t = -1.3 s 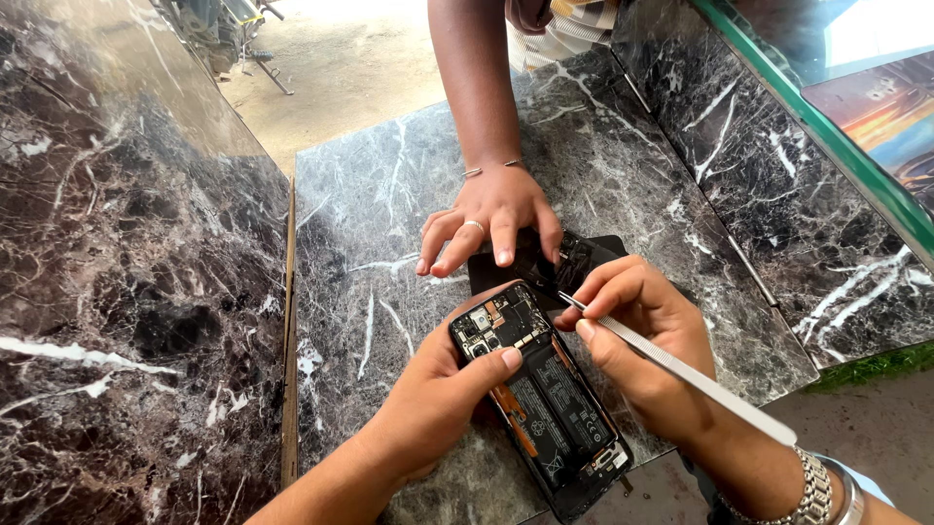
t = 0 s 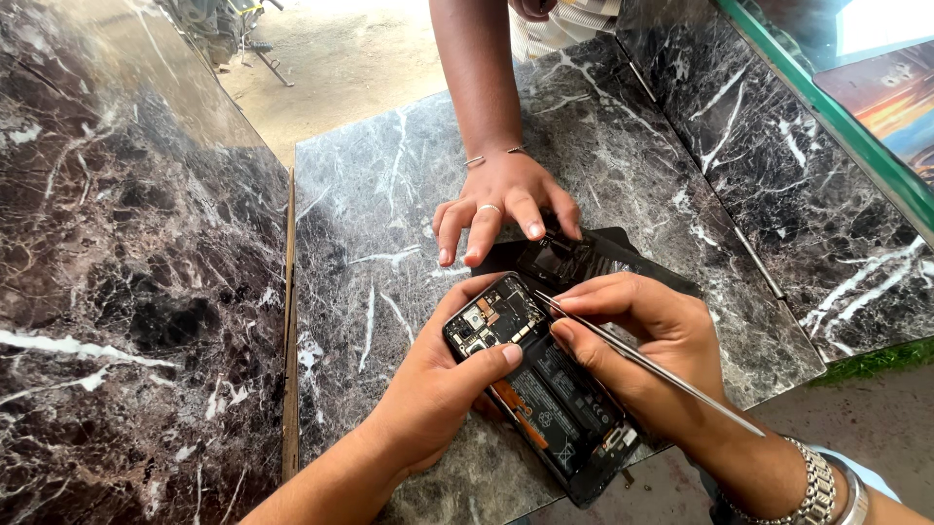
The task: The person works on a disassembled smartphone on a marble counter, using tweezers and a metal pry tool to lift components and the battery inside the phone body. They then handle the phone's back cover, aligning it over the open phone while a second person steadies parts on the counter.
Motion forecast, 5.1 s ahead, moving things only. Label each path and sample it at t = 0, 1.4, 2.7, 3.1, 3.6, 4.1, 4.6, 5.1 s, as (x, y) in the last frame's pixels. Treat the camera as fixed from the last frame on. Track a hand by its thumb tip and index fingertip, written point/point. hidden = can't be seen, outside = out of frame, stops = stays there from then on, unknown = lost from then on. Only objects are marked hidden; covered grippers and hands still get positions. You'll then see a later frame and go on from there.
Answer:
opened black smartphone: (544, 389) (552, 400) (516, 406) stops
long metal tweezers: (649, 363) (640, 357) (664, 349) (664, 349) (667, 316) (664, 304) (678, 323) (670, 344)
left hand: (513, 350)/(510, 282) (527, 364)/(530, 285) (509, 349)/(515, 317) (513, 358)/(519, 320) (513, 361)/(521, 328) (509, 363)/(519, 325) (506, 358)/(513, 322) (508, 358)/(514, 319)
right hand: (565, 330)/(563, 310) (561, 322)/(557, 317) (578, 316)/(582, 309) (578, 321)/(575, 314) (589, 309)/(582, 304) (594, 311)/(589, 304) (595, 319)/(599, 305) (584, 325)/(583, 307)

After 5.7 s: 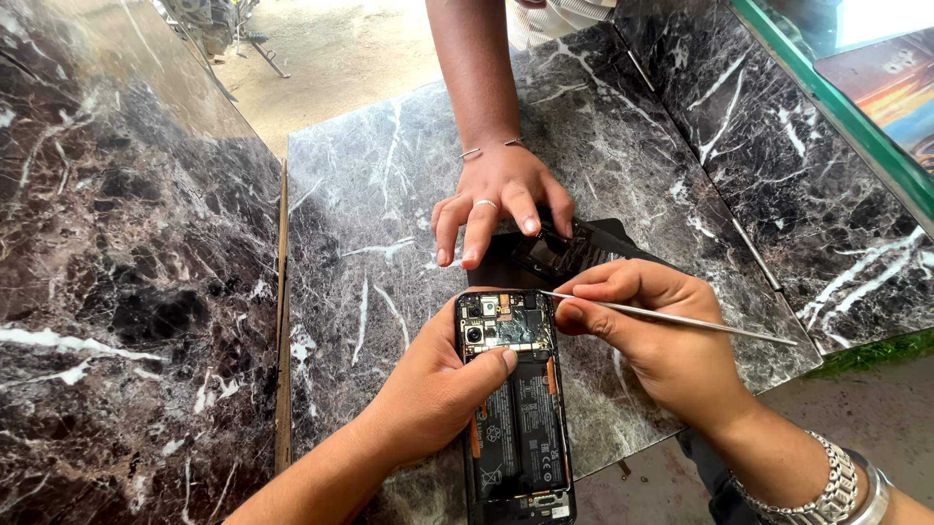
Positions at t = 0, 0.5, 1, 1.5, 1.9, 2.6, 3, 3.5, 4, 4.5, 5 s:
opened black smartphone: (515, 408) (515, 414) (515, 411) (515, 409) (508, 406) (511, 417) (509, 421) (513, 422) (514, 422) (510, 409) (520, 373)
long metal tweezers: (668, 318) (659, 296) (669, 304) (686, 323) (729, 346) (662, 377) (623, 401) (599, 396) (602, 389) (667, 388) (674, 390)
left hand: (507, 355)/(513, 320) (510, 357)/(519, 323) (510, 354)/(518, 317) (507, 353)/(515, 312) (501, 350)/(511, 315) (514, 366)/(527, 321) (517, 370)/(533, 323) (520, 372)/(536, 320) (519, 367)/(526, 327) (505, 348)/(516, 314) (495, 339)/(501, 297)
right hand: (586, 304)/(579, 298) (582, 298)/(581, 296) (590, 302)/(591, 296) (594, 318)/(605, 307) (627, 311)/(622, 308) (560, 326)/(584, 325) (556, 324)/(576, 337) (565, 332)/(573, 330) (576, 327)/(576, 323) (593, 320)/(621, 320) (591, 323)/(636, 320)

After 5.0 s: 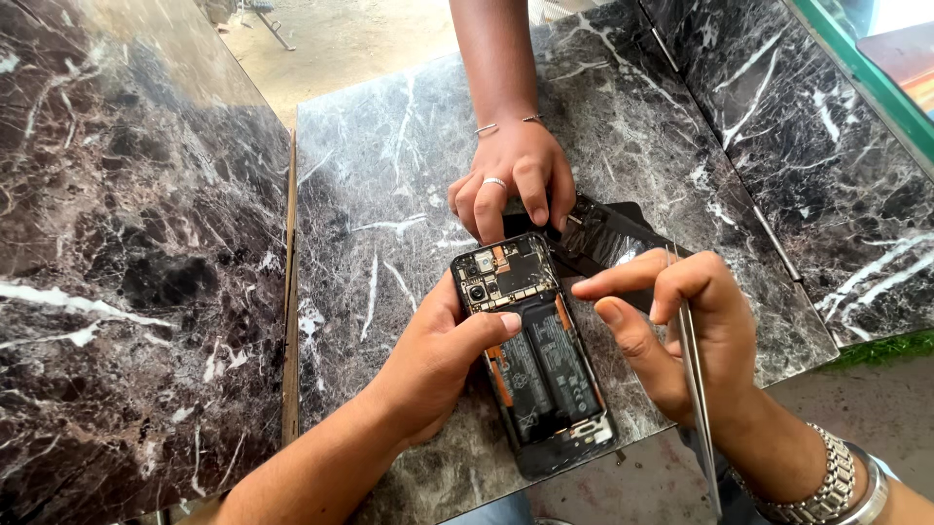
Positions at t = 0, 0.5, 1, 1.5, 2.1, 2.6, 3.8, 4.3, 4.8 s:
opened black smartphone: (533, 354) (536, 348) (535, 348) (536, 337) (540, 341) (538, 339) (541, 334) (557, 312) (576, 353)
long metal tweezers: (693, 376) (687, 387) (699, 381) (705, 354) (712, 365) (714, 366) (645, 394) (662, 398) (725, 370)
left hand: (508, 319)/(514, 277) (485, 330)/(511, 272) (496, 335)/(508, 274) (499, 331)/(511, 273) (510, 332)/(525, 282) (508, 333)/(523, 277) (521, 332)/(529, 280) (517, 320)/(524, 258) (522, 313)/(502, 277)
right hand: (609, 306)/(657, 303) (598, 326)/(634, 320) (616, 312)/(651, 309) (617, 290)/(669, 277) (621, 283)/(663, 279) (617, 285)/(661, 280) (548, 388)/(603, 328) (566, 370)/(610, 319) (618, 362)/(604, 320)

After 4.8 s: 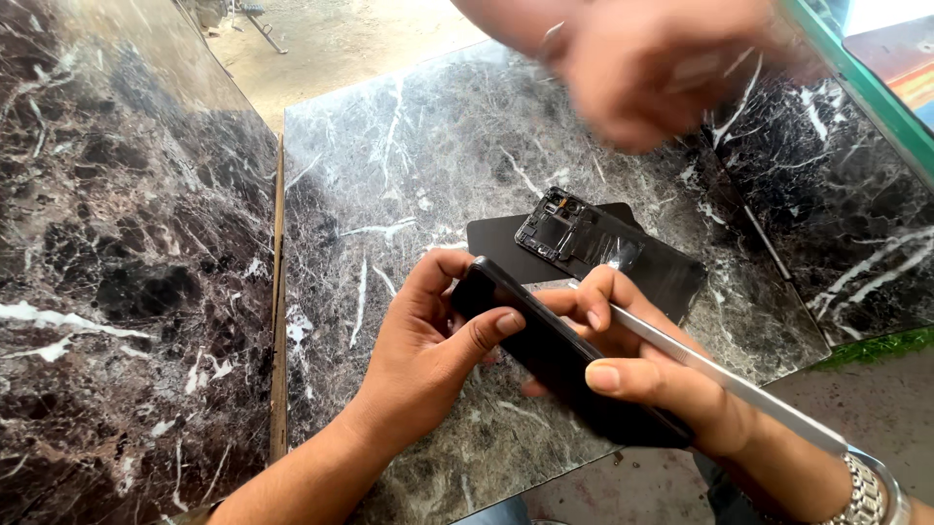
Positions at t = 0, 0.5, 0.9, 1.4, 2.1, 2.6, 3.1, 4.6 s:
long metal tweezers: (715, 373) (699, 329) stops
left hand: (511, 318)/(491, 281) (522, 326)/(497, 301) (523, 323)/(501, 294) (524, 325)/(499, 287) stops
right hand: (608, 367)/(594, 323) (587, 313)/(570, 318) (584, 312)/(568, 311) (583, 309)/(565, 311) (584, 309)/(570, 314) (584, 311)/(563, 313) stops

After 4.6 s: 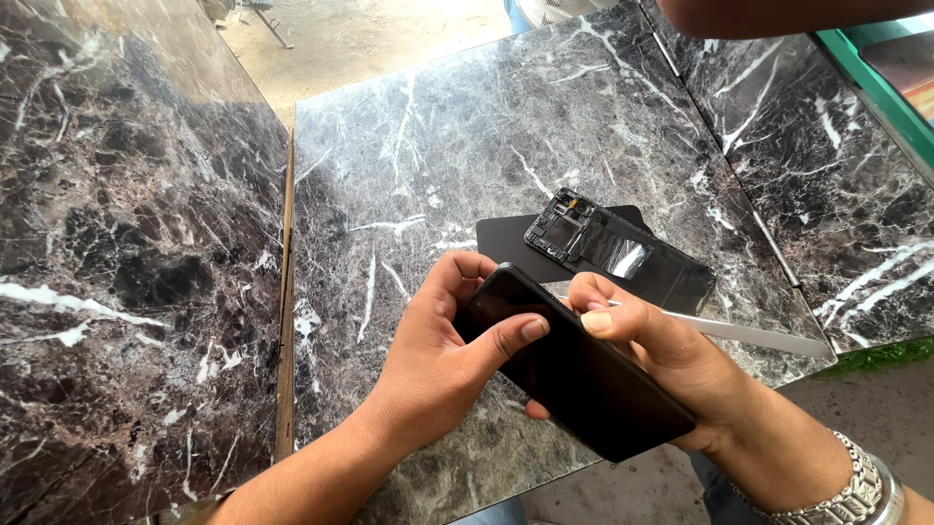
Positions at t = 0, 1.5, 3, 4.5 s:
opened black smartphone: (574, 365) (573, 365) (577, 340) (581, 332)
long metal tweezers: (711, 327) (712, 327) (744, 401) (674, 416)
left hand: (537, 324)/(512, 284) (536, 322)/(512, 286) (537, 344)/(519, 271) (515, 346)/(535, 312)
right hand: (595, 309)/(570, 313) (595, 307)/(579, 312) (607, 389)/(632, 325) (612, 390)/(621, 334)

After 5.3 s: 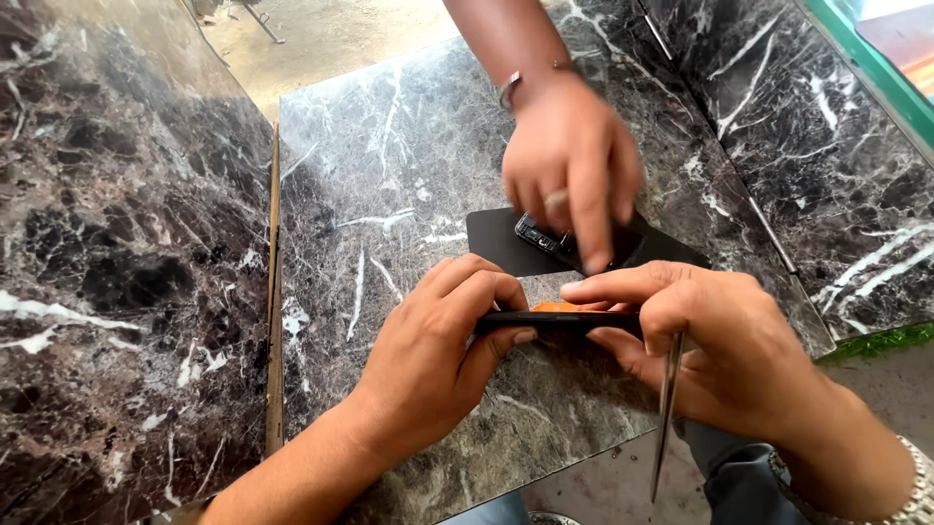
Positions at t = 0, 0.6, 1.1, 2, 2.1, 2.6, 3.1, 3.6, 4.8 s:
opened black smartphone: (562, 321) (556, 316) (549, 312) stops
long metal tweezers: (667, 394) (638, 386) (630, 384) (625, 369) (626, 370) (627, 375) stops
left hand: (527, 332)/(510, 308) (524, 330)/(505, 305) (521, 324)/(498, 301) (517, 322)/(498, 301) (517, 321)/(499, 300) (516, 321)/(496, 300) (502, 312)/(496, 300) (494, 305)/(494, 298) (494, 303)/(495, 297)
right hand: (602, 339)/(659, 323) (575, 335)/(626, 325) (570, 324)/(614, 325) (559, 330)/(611, 316) (561, 329)/(612, 316) (567, 326)/(610, 315) (568, 326)/(612, 324) stops

